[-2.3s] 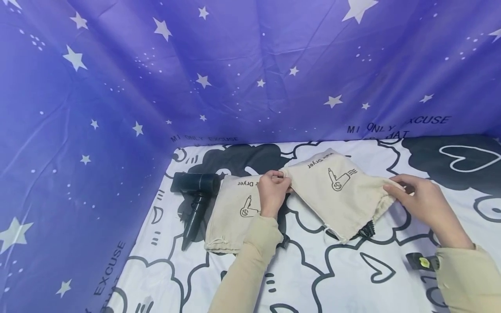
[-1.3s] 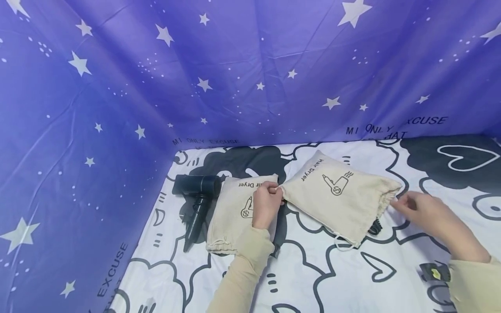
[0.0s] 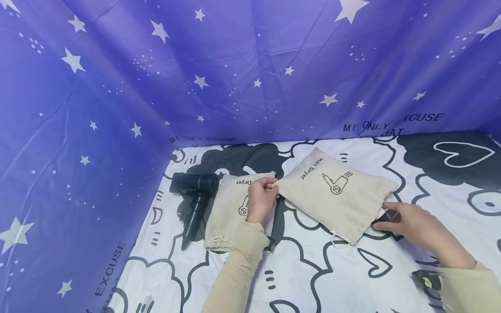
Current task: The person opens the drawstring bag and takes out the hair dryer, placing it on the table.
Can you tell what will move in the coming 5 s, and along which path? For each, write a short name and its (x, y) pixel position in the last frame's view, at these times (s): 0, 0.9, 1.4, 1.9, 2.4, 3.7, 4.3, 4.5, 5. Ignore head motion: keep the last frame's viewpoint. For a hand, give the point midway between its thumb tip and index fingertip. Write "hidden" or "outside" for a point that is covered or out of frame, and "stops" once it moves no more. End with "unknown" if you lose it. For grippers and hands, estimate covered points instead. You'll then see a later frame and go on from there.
white hair dryer with black cord: (382, 215) (385, 213) (387, 213) (387, 212) (387, 210) (382, 208) stops
left hand: (284, 183) (285, 179) (293, 176) (287, 180) (296, 175) (294, 170) (297, 167) stops
right hand: (383, 219) (395, 216) (392, 218) (406, 219) (395, 206) (398, 209) (391, 203) (387, 201) (390, 204)

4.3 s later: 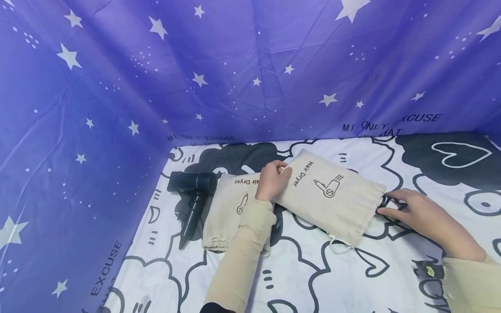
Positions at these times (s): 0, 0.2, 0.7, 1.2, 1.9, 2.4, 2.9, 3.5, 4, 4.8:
left hand: (296, 166) (299, 164) (298, 163) (294, 165) (292, 166) (292, 166) (292, 167) (292, 167) (290, 169) (306, 168)
right hand: (390, 203) (386, 201) (388, 204) (396, 206) (408, 211) (411, 213) (411, 214) (417, 217) (423, 218) (420, 213)

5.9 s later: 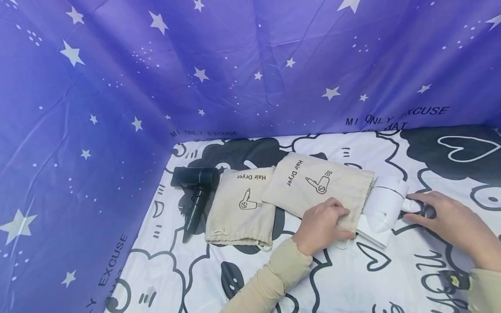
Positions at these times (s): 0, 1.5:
white hair dryer with black cord: (384, 208) (393, 176)
left hand: (360, 225) (344, 237)
right hand: (416, 208) (424, 187)

